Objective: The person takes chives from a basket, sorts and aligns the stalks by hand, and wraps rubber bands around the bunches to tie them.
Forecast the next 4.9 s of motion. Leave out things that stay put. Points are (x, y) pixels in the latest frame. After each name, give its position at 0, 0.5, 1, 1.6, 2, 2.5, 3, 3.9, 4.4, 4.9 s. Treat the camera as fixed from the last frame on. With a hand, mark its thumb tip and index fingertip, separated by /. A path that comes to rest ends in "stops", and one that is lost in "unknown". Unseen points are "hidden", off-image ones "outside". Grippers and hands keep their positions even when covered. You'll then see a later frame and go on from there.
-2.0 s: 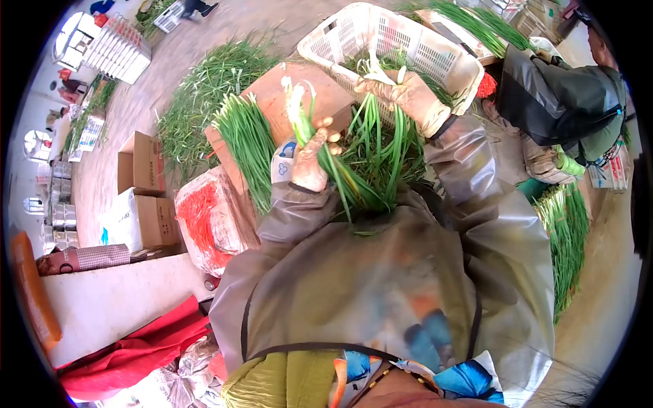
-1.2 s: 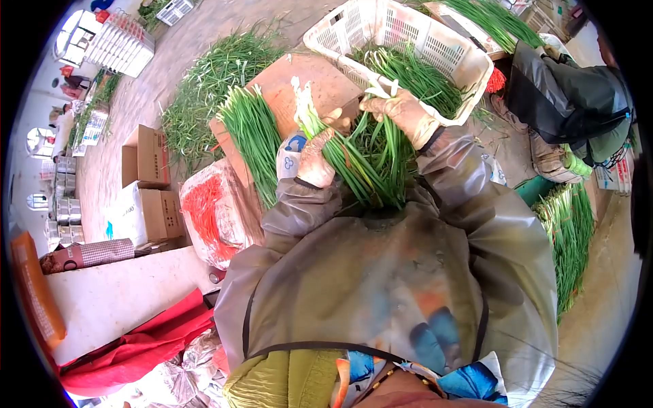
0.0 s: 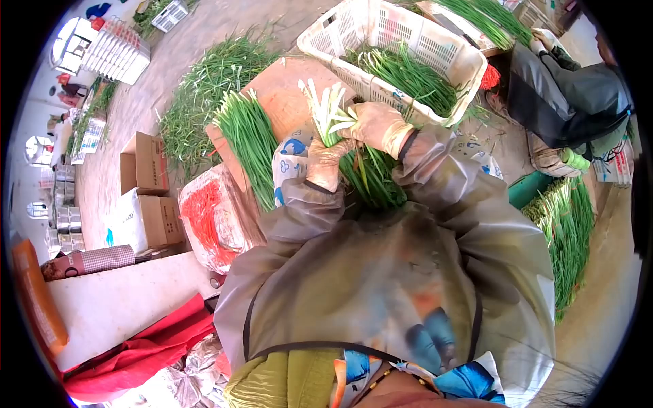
handful of green chives: (371, 155) (412, 120) (373, 156) (381, 153) (370, 154) (389, 135) (376, 152) (374, 152) (374, 155) (396, 138)
small bunch of chives: (332, 138) (331, 157) (332, 151) (313, 160) (333, 141) (327, 146) (344, 148) (341, 146) (330, 135) (330, 150)
left hand: (352, 137)/(344, 123) (328, 139)/(331, 133) (341, 141)/(341, 134) (293, 137)/(298, 133) (350, 142)/(350, 135) (342, 137)/(338, 123) (346, 143)/(351, 135) (347, 143)/(358, 141) (347, 138)/(346, 131) (323, 130)/(328, 124)
right hand: (344, 130)/(353, 119) (389, 88)/(403, 74) (343, 133)/(354, 121) (359, 132)/(363, 121) (344, 127)/(344, 121) (370, 99)/(366, 104) (355, 123)/(355, 122) (350, 131)/(351, 126) (353, 128)/(352, 126) (380, 109)/(379, 104)

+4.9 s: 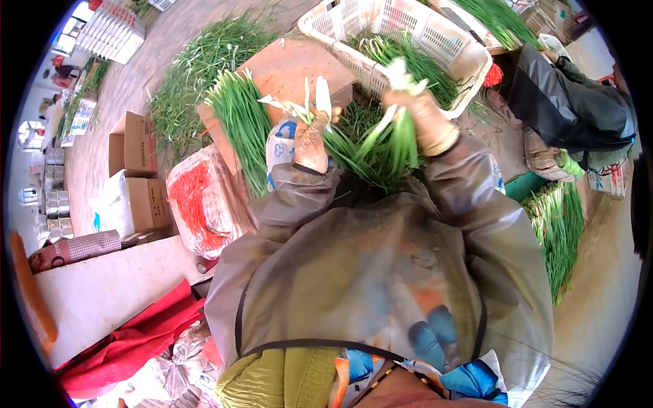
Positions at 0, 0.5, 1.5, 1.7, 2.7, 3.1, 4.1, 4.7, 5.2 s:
handful of green chives: (402, 128) (376, 136) (418, 129) (396, 134) (453, 112) (488, 63) (390, 122) (384, 165) (272, 85)
small bunch of chives: (329, 135) (337, 116) (347, 120) (354, 118) (339, 117) hidden hidden hidden hidden
left hand: (323, 113)/(328, 107) (352, 118)/(345, 106) (349, 110)/(349, 99) (357, 113)/(362, 108) (337, 107)/(351, 102) (349, 112)/(340, 92) (399, 98)/(392, 52) (397, 122)/(410, 120) (176, 77)/(182, 74)
right hand: (387, 95)/(385, 91) (350, 93)/(348, 93) (394, 88)/(389, 83) (366, 96)/(366, 93) (490, 52)/(478, 51) outside (368, 75)/(357, 60) (358, 106)/(352, 90) (438, 107)/(432, 103)

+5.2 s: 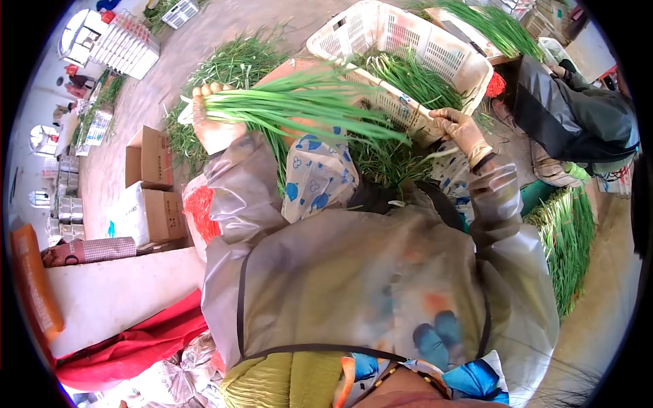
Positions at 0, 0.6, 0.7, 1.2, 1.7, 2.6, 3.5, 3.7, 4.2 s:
handful of green chives: (281, 106) (231, 96) (220, 98) (287, 99) hidden hidden hidden hidden hidden
large bundle of chives: (273, 148) (273, 148) (273, 148) (273, 148) (278, 146) (279, 160) (269, 166) stops
left hand: (194, 97)/(199, 95) (189, 90)/(198, 79) (186, 84)/(192, 79) (243, 135)/(230, 135) (241, 134)/(229, 139) (248, 143)/(246, 140) (232, 121)/(229, 119) (226, 142)/(226, 139) (219, 122)/(222, 123)
right hand: (436, 120)/(432, 117) (239, 126)/(236, 69) (233, 128)/(228, 75) (254, 70)/(257, 72) (258, 112)/(264, 113) (239, 138)/(250, 117) (242, 146)/(255, 115) stops

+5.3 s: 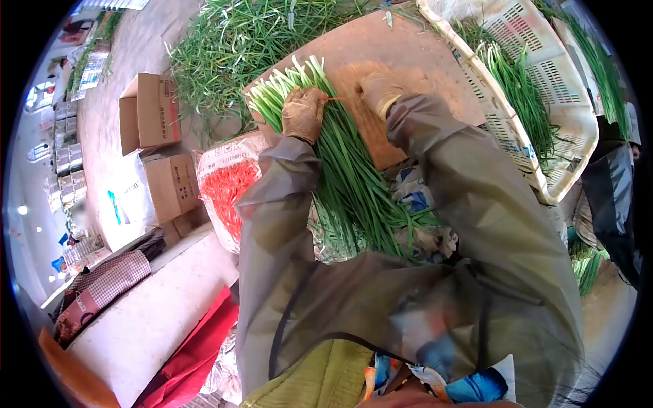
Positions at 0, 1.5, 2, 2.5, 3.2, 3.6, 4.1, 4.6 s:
large bundle of chives: (337, 153) (322, 169) (325, 170) (328, 169) (327, 154) (324, 156) (471, 196) (466, 186)
red tie band: (329, 99) (300, 107) (304, 107) (301, 108) (306, 110) (309, 99) (343, 69) (362, 99)
left hand: (324, 98)/(322, 96) (288, 120)/(285, 118) (292, 115)/(289, 108) (308, 119)/(297, 108) (290, 132)/(259, 125) (302, 151)/(278, 126) (361, 129)/(419, 91) (355, 139)/(400, 109)
right hand: (349, 89)/(350, 82) (297, 112)/(298, 109) (299, 113)/(303, 110) (300, 100)/(302, 101) (339, 71)/(334, 82) (323, 160)/(319, 133) (446, 213)/(420, 104) (390, 146)/(390, 105)

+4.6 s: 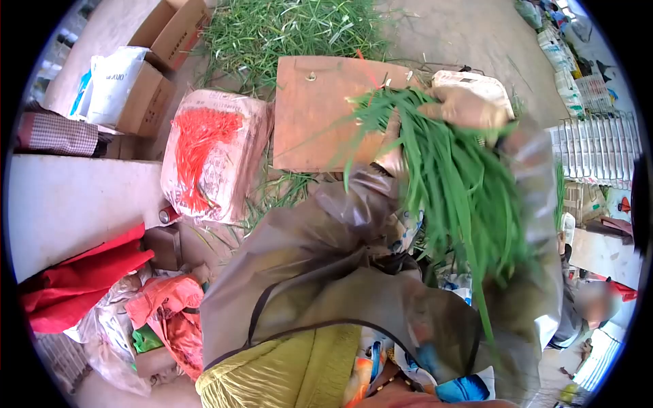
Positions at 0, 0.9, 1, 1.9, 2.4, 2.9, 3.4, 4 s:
large bundle of chives: (444, 158) (356, 132) (354, 128) (356, 127) (357, 126) (359, 129) (366, 125) (357, 123)
red tie band: (384, 109) (378, 142) (374, 135) (374, 129) (375, 127) (371, 128) (369, 126) (365, 124)
left hand: (392, 108)/(422, 106) (364, 168)/(382, 125) (359, 153)/(369, 108) (362, 152)/(364, 107) (359, 152)/(364, 107) (365, 145)/(359, 104) (388, 137)/(385, 99) (363, 144)/(366, 101)
right hand: (420, 112)/(417, 102) (431, 174)/(426, 171) (430, 165)/(425, 163) (407, 114)/(403, 118) (409, 104)/(406, 108) (409, 155)/(403, 159) (400, 124)/(393, 130) (393, 119)/(390, 113)

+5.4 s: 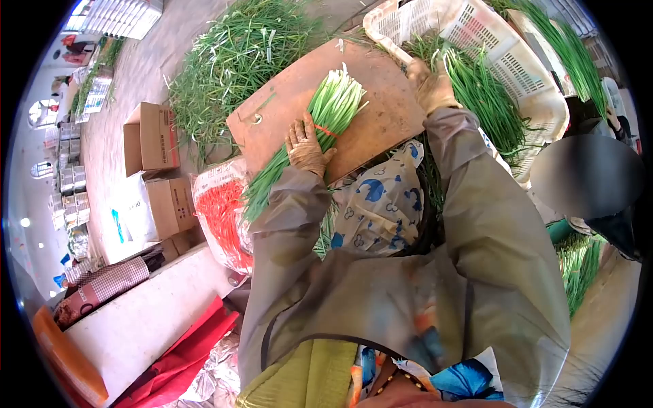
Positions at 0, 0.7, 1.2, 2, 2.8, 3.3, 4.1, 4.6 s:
large bundle of chives: (309, 138) (303, 139) (301, 157) (367, 173) (480, 214) (428, 283) (546, 265) (532, 241)
red tie band: (326, 132) (324, 129) (293, 152) (204, 228) (484, 252) (432, 281) (486, 310) (482, 290)
left hand: (333, 150)/(304, 113) (340, 146)/(303, 116) (339, 139)/(311, 126) (366, 239)/(338, 173) (477, 235)/(491, 193) (363, 281)/(449, 293) (515, 297)/(527, 255) (504, 267)/(511, 233)
right hand: (429, 61)/(411, 59) (332, 114)/(334, 120) (293, 107)/(293, 104) (377, 266)/(349, 273) (564, 293)/(575, 245) (522, 295)/(529, 281) (555, 271)/(562, 243) (548, 265)/(545, 235)

